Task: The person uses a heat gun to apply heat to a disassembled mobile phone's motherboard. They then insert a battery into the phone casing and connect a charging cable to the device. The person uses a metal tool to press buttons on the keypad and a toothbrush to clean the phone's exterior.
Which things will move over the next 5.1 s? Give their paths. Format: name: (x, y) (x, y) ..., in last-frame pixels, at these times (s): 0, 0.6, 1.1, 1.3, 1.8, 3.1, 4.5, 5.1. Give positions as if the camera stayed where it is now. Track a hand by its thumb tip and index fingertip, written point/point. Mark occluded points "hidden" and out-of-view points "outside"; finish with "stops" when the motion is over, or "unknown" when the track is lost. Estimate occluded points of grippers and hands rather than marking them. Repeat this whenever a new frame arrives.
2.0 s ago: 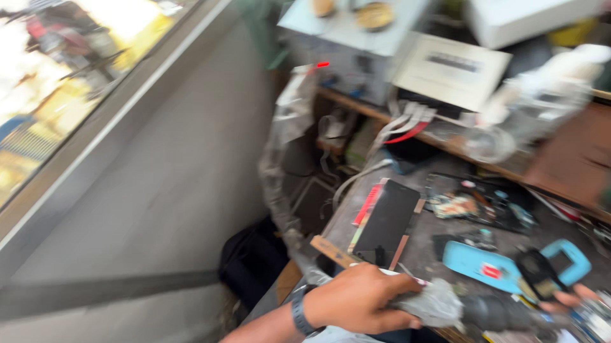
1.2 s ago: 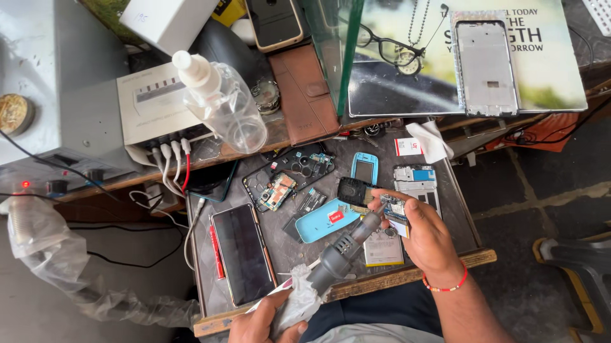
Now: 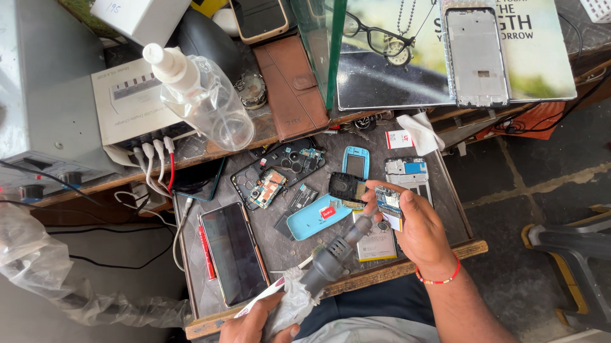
heat gun with plastic-wrapped handle: (313, 280) (321, 286) (310, 277) (309, 277) (307, 279) (316, 281) (309, 278) (222, 289)
left hand: (295, 326)/(279, 293) (298, 334)/(281, 299) (295, 331)/(278, 292) (293, 330)/(276, 294) (289, 329)/(273, 295) (294, 330)/(277, 295) (291, 333)/(278, 294) outside/(195, 318)
right hand: (409, 192)/(372, 186) (409, 193)/(372, 187) (408, 193)/(369, 187) (409, 193)/(370, 187) (405, 194)/(368, 189) (407, 193)/(370, 187) (405, 183)/(372, 180) (393, 186)/(370, 177)

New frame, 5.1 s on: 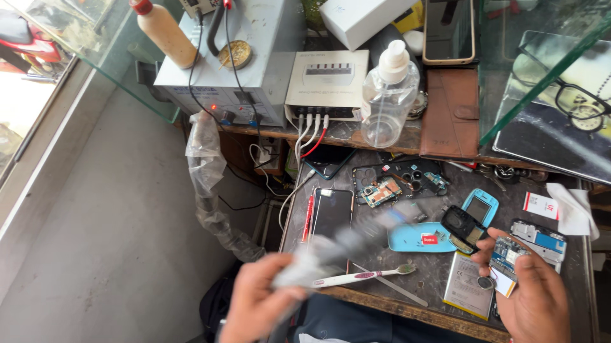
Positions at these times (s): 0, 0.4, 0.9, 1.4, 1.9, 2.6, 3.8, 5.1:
heat gun with plastic-wrapped handle: (329, 252) (148, 158) (148, 82) hidden hidden hidden hidden hidden
phone motherboard with small screen: (505, 264) (498, 269) (496, 275) (504, 282) (522, 280) (550, 282) (495, 274) (449, 236)
black phone casing: (465, 227) (465, 227) (465, 227) (465, 227) (465, 227) (465, 227) (465, 227) (502, 229)
left hand: (300, 289)/(298, 262) (159, 189)/(162, 185) (156, 110)/(163, 116) (164, 133)/(163, 130) (248, 177)/(247, 168) outside (467, 281)/(505, 280) (444, 227)/(455, 226)
right hand: (526, 255)/(496, 234) (511, 255)/(491, 247) (511, 263)/(489, 256) (522, 273)/(496, 263) (548, 273)/(518, 258) (593, 282)/(559, 247) (522, 269)/(487, 247) (484, 235)/(497, 211)

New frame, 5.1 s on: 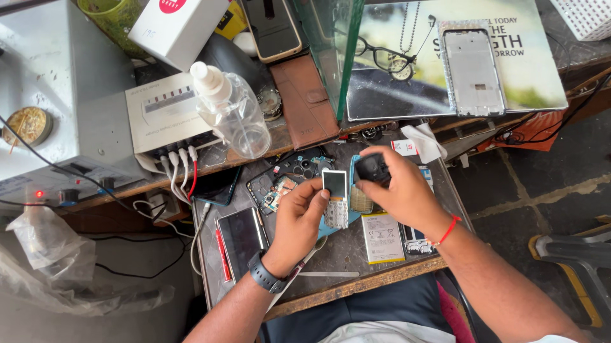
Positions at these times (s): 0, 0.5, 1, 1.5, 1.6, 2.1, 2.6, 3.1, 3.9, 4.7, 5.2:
phone motherboard with small screen: (335, 198) (345, 213) (350, 215) (347, 209) (346, 207) (347, 207) (345, 204) (346, 206) (349, 204) (341, 204) (334, 200)
black phone casing: (372, 170) (350, 181) (347, 185) (345, 186) (345, 185) (347, 183) (346, 182) (349, 182) (345, 186) stops
left hand: (327, 193)/(336, 187) (338, 204)/(343, 201) (344, 207)/(341, 195) (341, 207)/(338, 186) (341, 207)/(338, 183) (342, 207)/(338, 186) (337, 201)/(338, 186) (338, 205)/(341, 186) (340, 211)/(342, 183) (347, 216)/(337, 181) (347, 207)/(329, 169)
right hand: (359, 184)/(360, 158) (372, 172)/(339, 179) (360, 181)/(336, 179) (362, 180)/(339, 178) (363, 181)/(338, 180) (368, 177)/(338, 178) (367, 179)/(336, 178) (368, 179)/(337, 177) (367, 184)/(340, 185) (373, 176)/(339, 181) (359, 192)/(343, 179)

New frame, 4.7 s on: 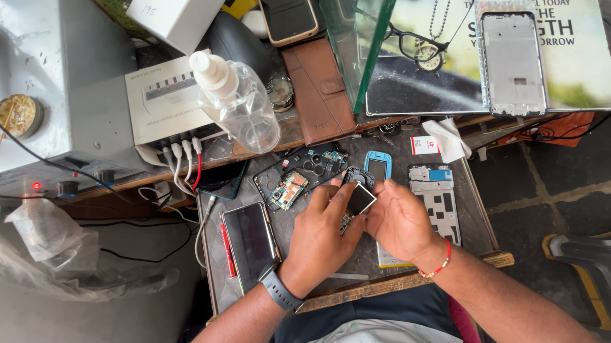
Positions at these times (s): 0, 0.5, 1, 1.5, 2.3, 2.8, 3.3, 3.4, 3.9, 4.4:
phone motherboard with small screen: (354, 208) (347, 203) (358, 207) (362, 211) (381, 187) (374, 180) stops
black phone casing: (356, 188) (355, 190) (361, 192) (365, 194) (380, 182) (374, 177) stops
left hand: (361, 221)/(351, 183) (361, 212)/(343, 171) (365, 217)/(355, 176) (366, 229)/(359, 176) (357, 213)/(352, 192) (351, 204)/(345, 188) (347, 203)/(351, 183) stops
right hand: (390, 179)/(352, 181) (374, 194)/(357, 179) (371, 194)/(351, 182) (371, 192)/(358, 184) (404, 164)/(378, 156) (373, 195)/(370, 158) (370, 199)/(369, 168) (369, 200)/(367, 167) (374, 199)/(369, 170) (374, 196)/(369, 175)

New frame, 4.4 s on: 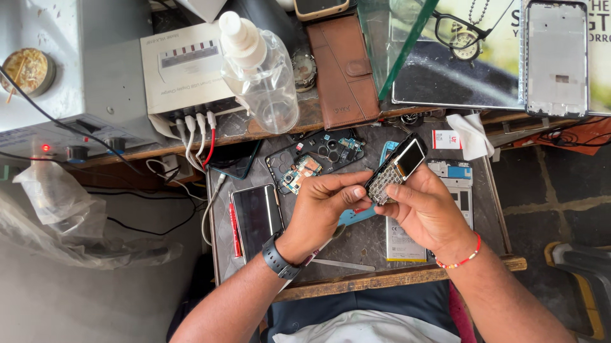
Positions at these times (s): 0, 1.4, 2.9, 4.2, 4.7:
phone motherboard with small screen: (396, 171) (397, 173) (395, 177) (390, 184) (391, 178)
left hand: (360, 191)/(369, 175) (366, 199)/(371, 176) (369, 204)/(377, 188) (369, 202)/(374, 191) (367, 200)/(376, 185)
right hand: (392, 187)/(387, 166) (389, 190)/(388, 165) (393, 194)/(392, 169) (383, 203)/(381, 181) (384, 201)/(383, 178)

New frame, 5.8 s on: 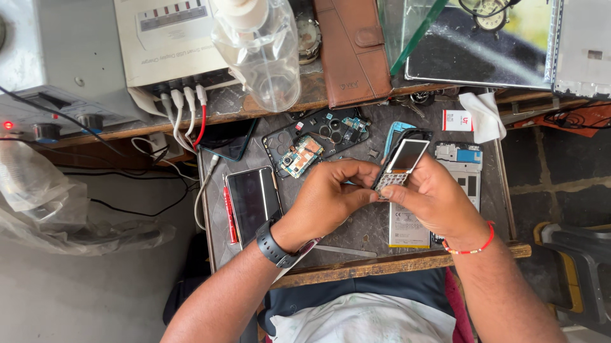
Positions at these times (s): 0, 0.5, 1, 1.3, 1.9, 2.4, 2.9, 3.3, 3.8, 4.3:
phone motherboard with small screen: (400, 168) (397, 168) (392, 165) (394, 161) (392, 163) (391, 161) (385, 157) (383, 157) (392, 172) (396, 171)
black phone casing: (398, 163) (395, 164) (392, 161) (394, 157) (393, 160) (391, 159) (385, 153) (384, 154) (394, 167) (396, 168)
left hand: (376, 198)/(382, 176) (378, 195)/(377, 178) (375, 181)/(376, 172) (379, 184)/(380, 169) (379, 188)/(382, 169) (377, 185)/(380, 172) (378, 172)/(381, 161) (375, 172)/(380, 159) (383, 186)/(388, 173) (385, 188)/(393, 172)
right hand: (386, 190)/(384, 169) (381, 191)/(381, 171) (387, 183)/(384, 170) (393, 181)/(388, 165) (395, 179)/(388, 168) (387, 182)/(381, 166) (437, 149)/(437, 132) (456, 129)/(456, 105) (416, 177)/(406, 173) (407, 185)/(397, 174)

